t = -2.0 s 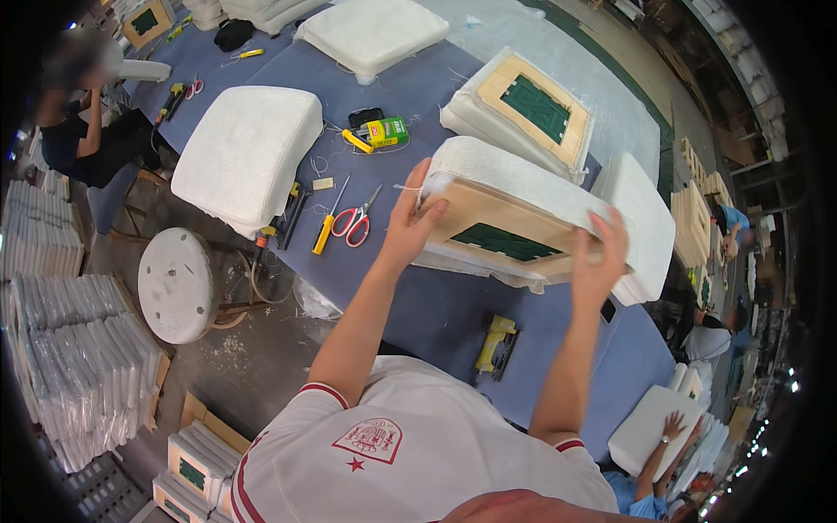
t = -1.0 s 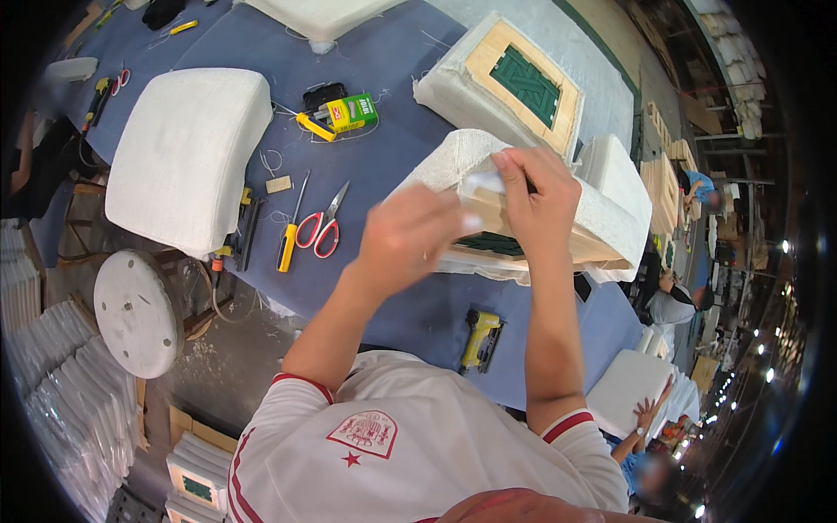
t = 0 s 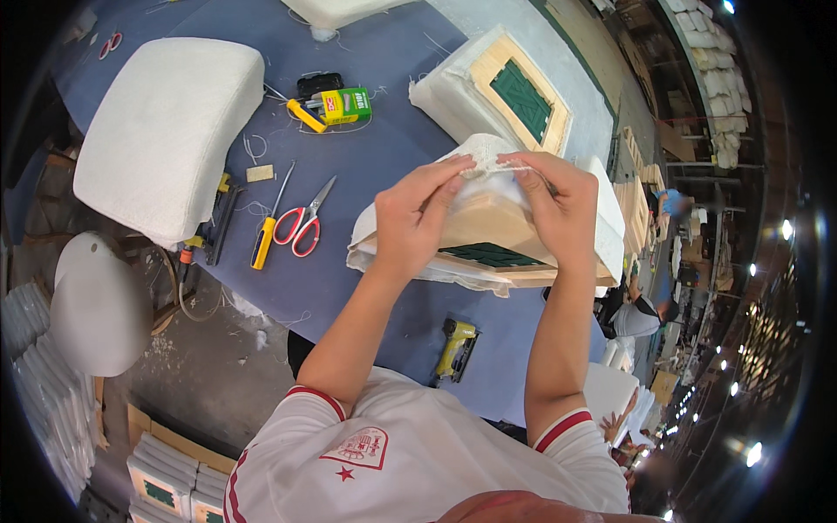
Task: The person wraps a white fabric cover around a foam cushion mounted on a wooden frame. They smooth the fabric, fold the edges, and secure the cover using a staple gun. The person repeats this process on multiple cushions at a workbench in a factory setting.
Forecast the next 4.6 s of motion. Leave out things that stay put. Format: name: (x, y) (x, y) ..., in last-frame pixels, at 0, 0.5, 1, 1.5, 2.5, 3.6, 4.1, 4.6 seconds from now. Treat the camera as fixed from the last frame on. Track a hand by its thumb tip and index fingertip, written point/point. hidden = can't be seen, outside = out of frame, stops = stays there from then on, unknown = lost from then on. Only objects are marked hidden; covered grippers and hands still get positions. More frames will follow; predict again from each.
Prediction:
white fabric-covered cushion on wooden frame: (484, 222) (488, 214) (492, 221) (479, 229) (481, 236) (484, 167) (482, 158) (487, 152)
left hand: (458, 182)/(463, 163) (452, 174)/(460, 149) (480, 248)/(490, 210) (460, 334)/(468, 318) (481, 174)/(476, 176) (485, 127)/(482, 134) (488, 109)/(487, 101) (499, 166)/(503, 152)
right hand: (516, 172)/(510, 155) (520, 162)/(511, 165) (510, 174)/(498, 172) (500, 181)/(494, 183) (498, 197)/(507, 130) (502, 135)/(500, 124) (521, 116)/(514, 104) (516, 164)/(521, 159)

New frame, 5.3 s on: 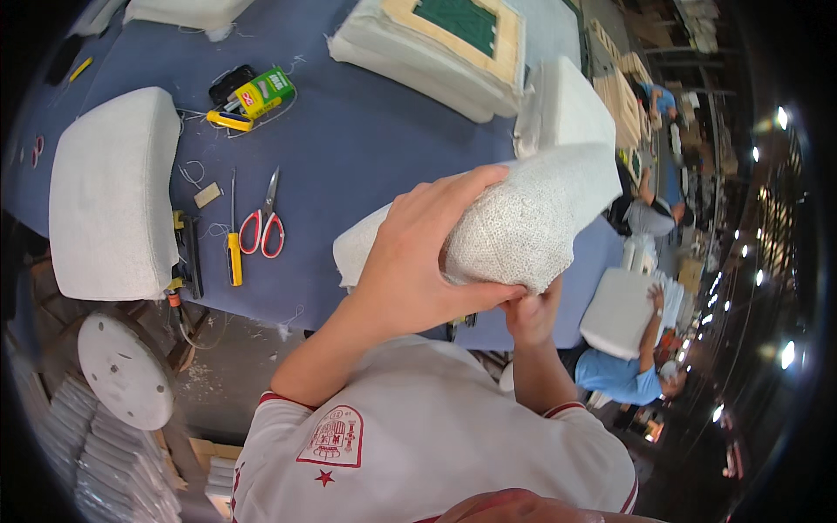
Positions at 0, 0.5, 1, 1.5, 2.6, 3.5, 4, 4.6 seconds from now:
white fabric-covered cushion on wooden frame: (490, 229) (565, 342) (578, 361) (551, 386) (439, 409) (560, 335) (576, 372) (550, 392)
yellow pneumatic staple gun: (460, 323) hidden hidden hidden hidden (469, 282) hidden hidden
left hand: (505, 288)/(503, 179) (542, 429)/(588, 348) (554, 420)/(567, 372) (522, 444)/(543, 419) (426, 455)/(370, 391) (577, 415)/(513, 308) (538, 417)/(559, 376) (545, 417)/(570, 401)
right hand: (523, 291)/(497, 284) (581, 375)/(561, 356) (579, 382)/(569, 343) (549, 415)/(542, 355) (423, 444)/(417, 429) (458, 303)/(482, 277) (451, 290)/(453, 273) (604, 405)/(591, 393)

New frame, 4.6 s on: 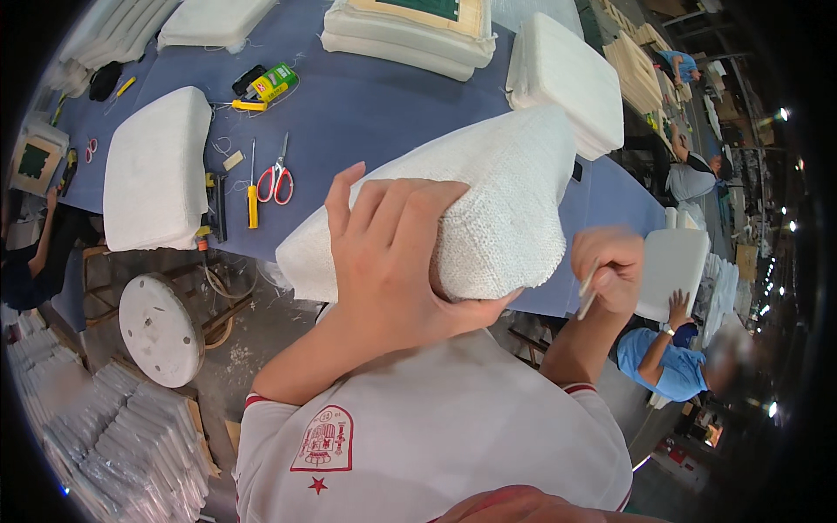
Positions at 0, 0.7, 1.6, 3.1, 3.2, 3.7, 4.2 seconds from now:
white fabric-covered cushion on wooden frame: (458, 209) (423, 206) (413, 196) (445, 148) (438, 144) (427, 142) (441, 150)
yellow pneumatic staple gun: hidden hidden hidden hidden (514, 240) (504, 231) (501, 222)
small metal scraper with taped edges: (587, 290) (490, 250) (466, 248) (510, 221) (457, 210) (444, 238) (444, 238)
left hand: (493, 281)/(463, 194) (459, 276)/(430, 203) (463, 277)/(427, 194) (444, 180)/(409, 84) (432, 125)/(388, 39) (381, 89)/(347, 17) (422, 105)/(387, 16)
right hand: (587, 275)/(576, 276) (480, 202)/(504, 245) (453, 206)/(503, 241) (511, 191)/(497, 211) (469, 199)/(460, 215) (493, 260)/(513, 236) (496, 237)/(519, 212)

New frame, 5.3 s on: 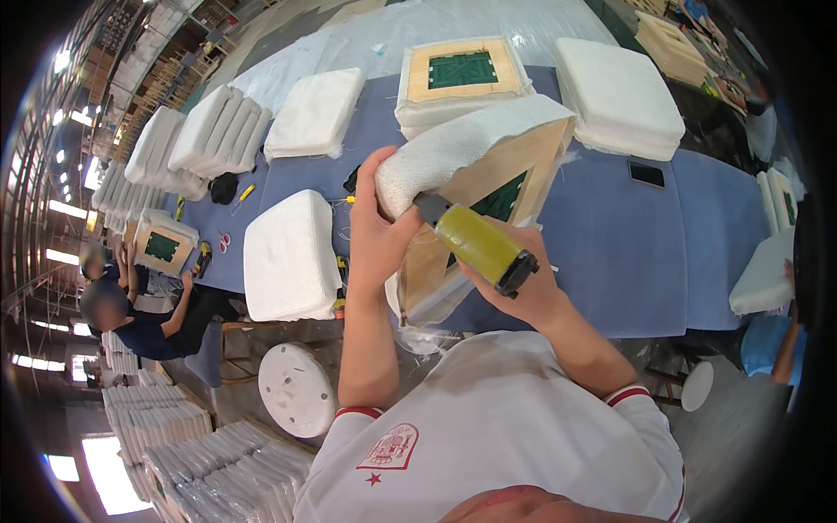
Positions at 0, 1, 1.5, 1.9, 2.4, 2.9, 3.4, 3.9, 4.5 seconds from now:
white fabric-covered cushion on wooden frame: (471, 196) (510, 223) (494, 199) (449, 208) (426, 218) (437, 223) (426, 217) (440, 259) (503, 277)
yellow pneumatic staple gun: (477, 245) (596, 291) stops
left hand: (418, 209)/(392, 150) (476, 236)/(467, 155) (377, 247)/(368, 207) (438, 185)/(423, 151) (393, 182)/(393, 170) (400, 166)/(401, 162) (430, 212)/(425, 195) (436, 291)/(451, 249) (478, 329)/(506, 284)
right hand: (464, 262)/(463, 235) (595, 252)/(608, 228) (537, 161)/(535, 107) (472, 152)/(459, 129) (431, 168)/(423, 151) (440, 144)/(451, 145) (455, 194)/(449, 176) (541, 293)/(512, 272) (562, 318)/(527, 253)

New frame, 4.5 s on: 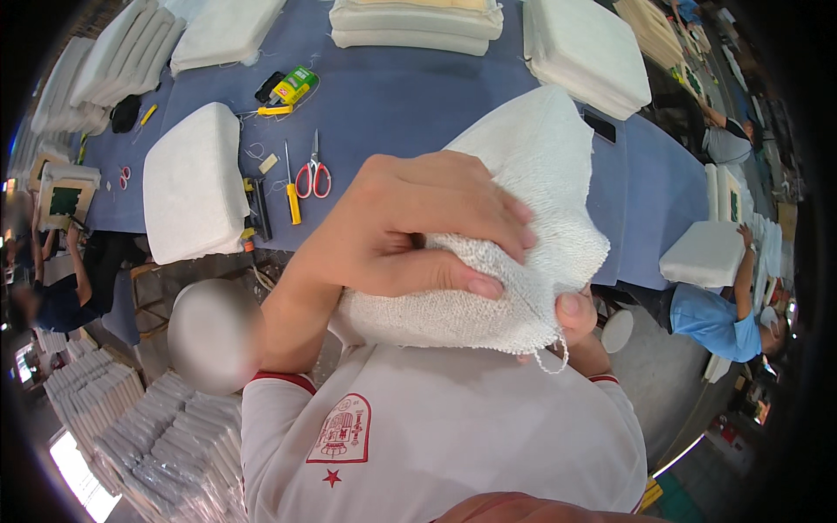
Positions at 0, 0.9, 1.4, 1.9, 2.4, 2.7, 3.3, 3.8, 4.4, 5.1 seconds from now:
white fabric-covered cushion on wooden frame: (490, 235) (480, 225) (417, 243) (383, 275) (391, 280) (365, 244) (397, 254) (401, 242) (426, 246) (398, 245)
small metal scraper with taped edges: hidden hidden hidden hidden hidden hidden (575, 246) (521, 252) (475, 239) (476, 222)
left hand: (464, 312)/(502, 251) (446, 346)/(466, 308) (423, 345)/(327, 218) (440, 334)/(346, 249) (455, 327)/(369, 245) (405, 288)/(302, 212) (491, 292)/(403, 203) (488, 298)/(431, 212) (472, 282)/(409, 199) (470, 275)/(390, 211)
right hand: (562, 298)/(508, 201) (490, 287)/(460, 208) (455, 272)/(437, 218) (469, 188)/(454, 174) (505, 189)/(490, 183) (519, 185)/(498, 184) (528, 258)/(556, 261) (480, 252)/(530, 271) (448, 241)/(517, 248) (447, 211)/(463, 228)

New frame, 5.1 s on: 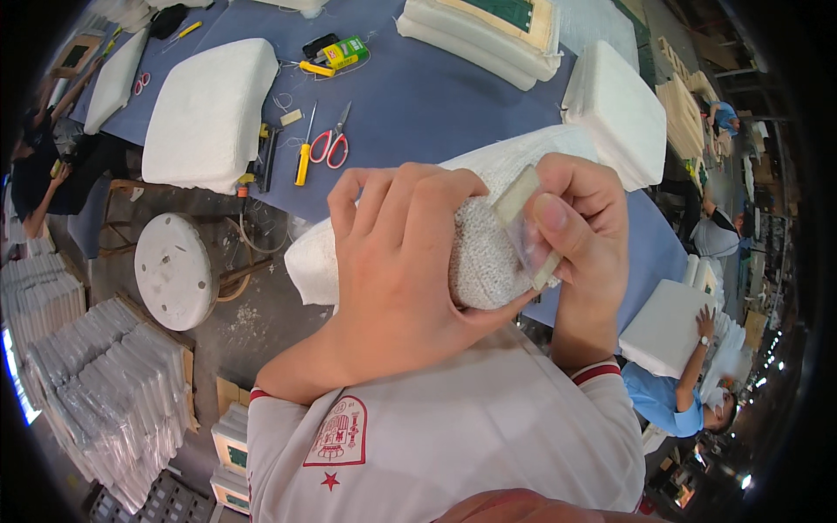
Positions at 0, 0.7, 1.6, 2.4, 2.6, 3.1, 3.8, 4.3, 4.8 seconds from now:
white fabric-covered cushion on wooden frame: (458, 222) (452, 214) (424, 123) (439, 131) (446, 145) (483, 155) (466, 159) (394, 173) (418, 154)
yellow pneumatic staple gun: (530, 284) (530, 284) (530, 284) (532, 258) (554, 250) (706, 294) (708, 291) (545, 272) (547, 269)
small metal scraper with taped edges: (530, 226) (535, 251) (469, 222) (479, 236) stops
left hand: (503, 273)/(477, 186) (488, 286)/(499, 162) (393, 73)/(340, 23) (397, 82)/(343, 15) (418, 94)/(358, 20) (420, 128)/(415, 26) (404, 129)/(368, 43) (376, 173)/(371, 91) (271, 233)/(197, 77)
right hand: (537, 203)/(533, 225) (527, 223)/(557, 250) (469, 212)/(474, 226) (519, 270)/(538, 247) (527, 241)/(526, 236) (472, 248)/(486, 209) (498, 231)/(507, 206) (519, 283)/(539, 268) (510, 267)/(532, 253)

